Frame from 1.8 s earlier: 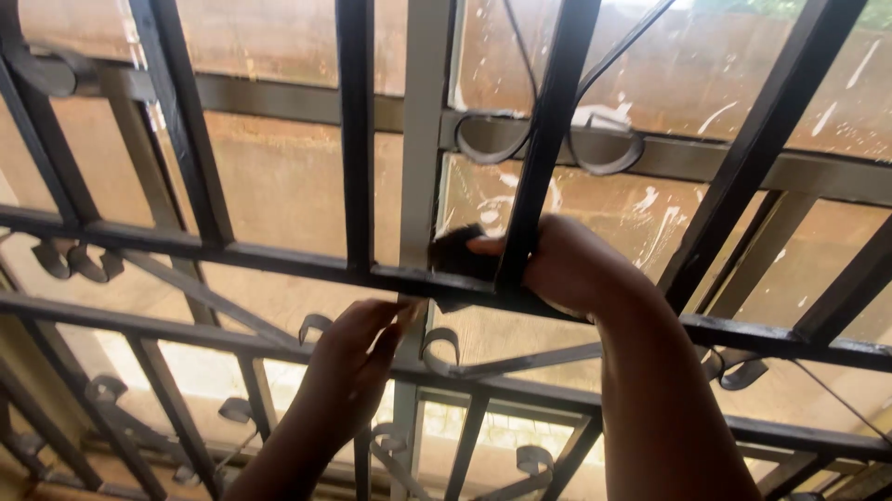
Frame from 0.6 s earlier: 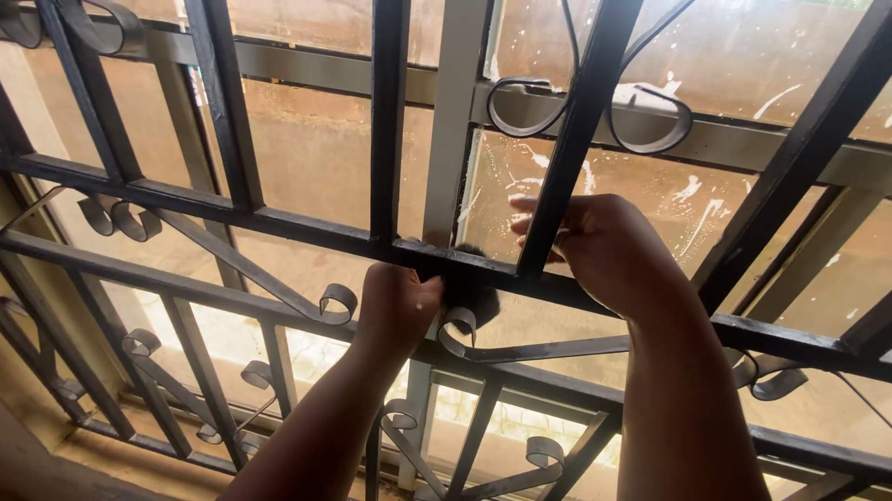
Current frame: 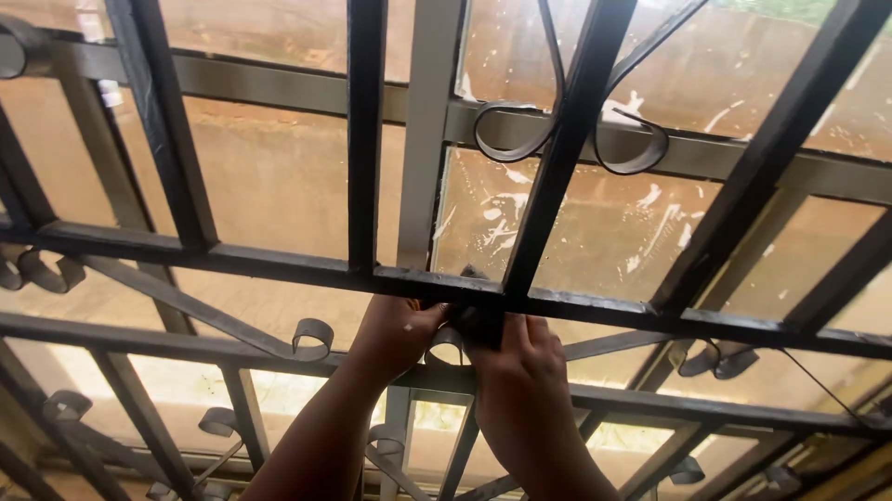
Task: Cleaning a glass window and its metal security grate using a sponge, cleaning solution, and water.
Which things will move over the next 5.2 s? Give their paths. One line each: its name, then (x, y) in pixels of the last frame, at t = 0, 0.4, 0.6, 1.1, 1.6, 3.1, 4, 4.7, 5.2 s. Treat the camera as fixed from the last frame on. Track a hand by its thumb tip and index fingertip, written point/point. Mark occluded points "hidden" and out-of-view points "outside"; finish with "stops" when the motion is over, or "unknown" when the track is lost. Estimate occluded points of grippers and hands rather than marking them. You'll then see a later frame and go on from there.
dark sponge: (475, 309) (495, 292) (470, 299) (486, 290) (536, 331) (592, 323) (653, 332) (716, 292) (693, 293)
left hand: (453, 299)/(453, 302) (415, 275)/(425, 270) (409, 289)/(416, 284) (476, 301)/(487, 297) (501, 321)/(510, 324) (510, 431)/(527, 411) (622, 382)/(636, 345) (660, 299)/(719, 265) (681, 298)/(721, 270)
right hand: (487, 362)/(463, 327) (499, 347)/(486, 307) (490, 338)/(462, 320) (496, 353)/(461, 318) (521, 345)/(537, 321) (602, 336)/(608, 328) (701, 426)/(684, 363) (694, 345)/(686, 348) (683, 348)/(680, 341)

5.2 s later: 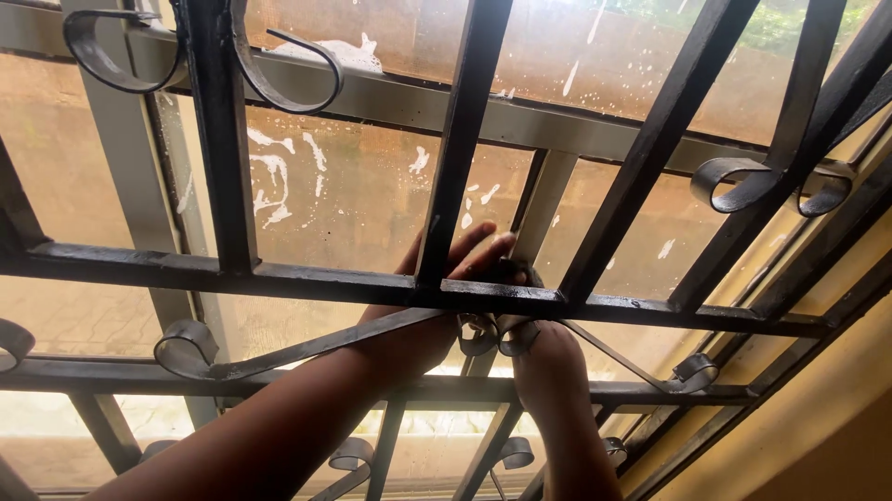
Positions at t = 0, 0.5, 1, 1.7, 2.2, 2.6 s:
dark sponge: (507, 276) (488, 274) (481, 238) (471, 236) (482, 239) (414, 169)
left hand: (481, 284)/(514, 252) (479, 274)/(478, 232) (491, 250)/(489, 186) (436, 310)/(455, 246) (420, 405)/(405, 295) (403, 437)/(411, 356)
right hand: (513, 330)/(512, 324) (492, 364)/(509, 375) (496, 266)/(490, 218) (505, 222)/(492, 212) (511, 220)/(504, 214) (447, 143)/(446, 131)

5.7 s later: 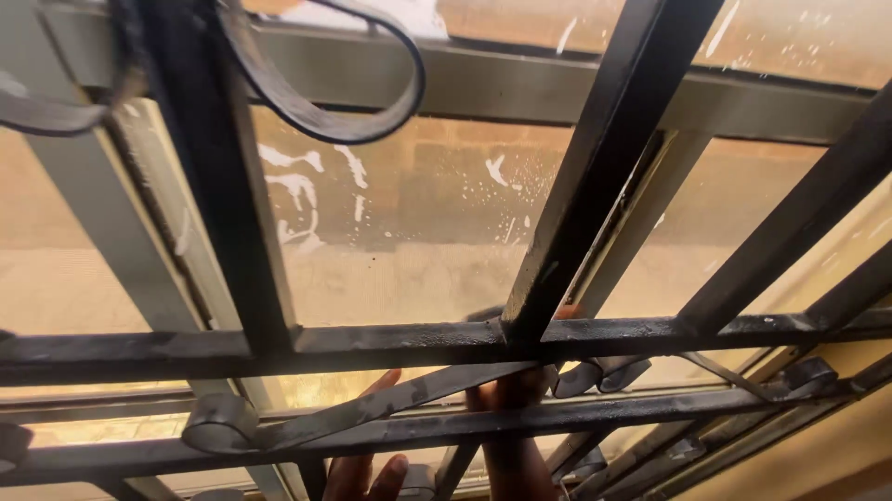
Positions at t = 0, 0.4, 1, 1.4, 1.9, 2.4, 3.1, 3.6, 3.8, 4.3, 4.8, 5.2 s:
dark sponge: hidden (515, 357) (511, 367) (538, 372) (641, 297) (488, 415) (445, 400) (426, 404) (468, 378) (462, 419) (499, 396) (429, 448)

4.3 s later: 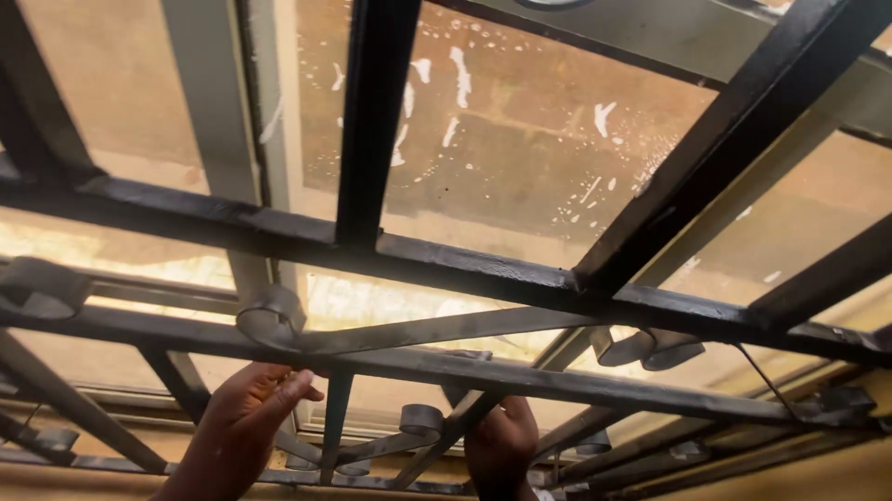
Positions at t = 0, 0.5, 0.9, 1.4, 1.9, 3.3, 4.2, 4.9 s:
dark sponge: (471, 379) (511, 363) (438, 398) (429, 387) (376, 361) (304, 353) (259, 360) (238, 341)
left hand: (295, 375)/(316, 370) (309, 376)/(331, 360) (386, 363)/(409, 375) (385, 332)/(416, 365) (321, 352)/(340, 373) (280, 376)/(290, 343) (120, 394)/(219, 358) outside/(130, 389)
right hand: (472, 392)/(476, 380) (512, 382)/(511, 360) (499, 378)/(471, 367) (436, 434)/(431, 411) (382, 375)/(384, 371) (384, 403)/(367, 392) (267, 390)/(266, 347) (231, 344)/(233, 331)

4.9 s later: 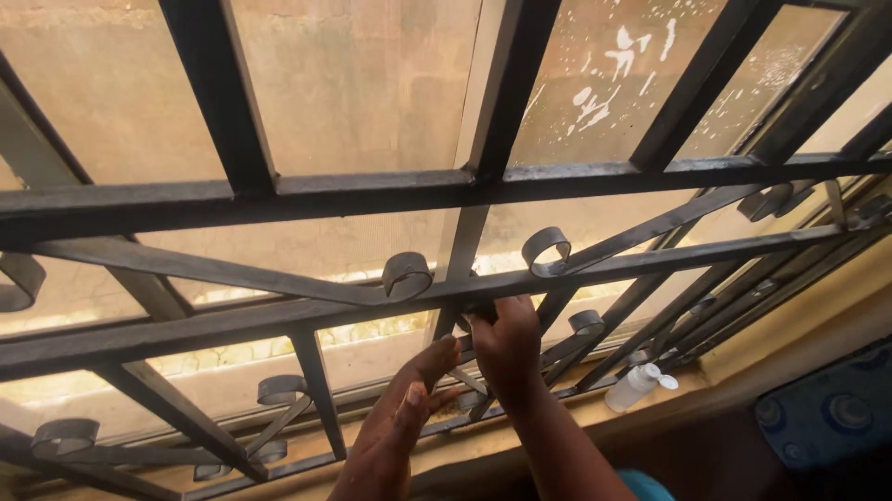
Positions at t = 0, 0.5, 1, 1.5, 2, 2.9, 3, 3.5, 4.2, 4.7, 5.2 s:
dark sponge: (479, 305) (480, 288) (485, 286) (479, 285) (468, 170) (489, 272) (491, 266) (504, 253) (419, 286) (425, 346) (481, 307)
left hand: (414, 382)/(446, 346) (392, 365)/(425, 351) (464, 301)/(459, 285) (456, 299)/(454, 298) (473, 209)/(460, 194) (462, 257)/(470, 252) (484, 251)/(479, 236) (505, 258)/(492, 239) (435, 310)/(414, 290) (435, 343)/(439, 330) (459, 327)/(463, 314)
right hand: (474, 310)/(474, 299) (467, 291)/(477, 281) (487, 302)/(494, 291) (502, 327)/(493, 292) (497, 335)/(488, 290) (491, 324)/(484, 313) (493, 330)/(488, 317) (501, 335)/(490, 330) (484, 317)/(483, 294) (512, 335)/(505, 324) (492, 331)/(495, 285)

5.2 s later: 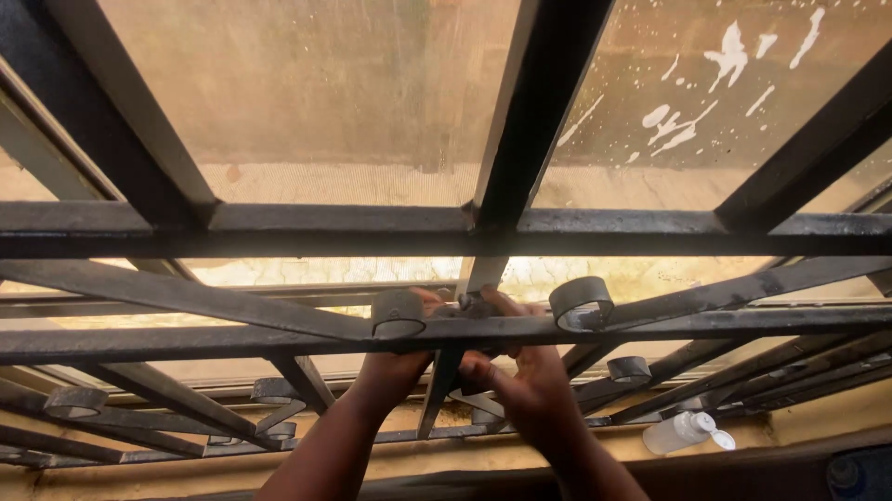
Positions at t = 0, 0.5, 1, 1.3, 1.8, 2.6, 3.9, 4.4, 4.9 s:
dark sponge: (467, 323) (481, 343) (465, 339) (455, 365) (461, 354) outside (514, 455) (514, 445) (536, 449)
translucent flip-cap bottle: (677, 433) (677, 433) (677, 433) (677, 433) (677, 433) (677, 433) (601, 473) (594, 424) (634, 483)
left hand: (442, 340)/(449, 325) (428, 333)/(428, 321) (404, 333)/(431, 336) (388, 344)/(426, 350) (343, 374)/(375, 380) outside/(580, 478) (513, 463)/(505, 431) (513, 447)/(506, 420) (537, 441)/(539, 427)
right hand: (469, 360)/(487, 301) (494, 332)/(495, 320) (474, 349)/(465, 324) (477, 370)/(454, 348) (458, 380)/(463, 336) (687, 495)/(712, 472) (604, 475)/(580, 483) (599, 413)/(578, 445) (646, 460)/(613, 490)

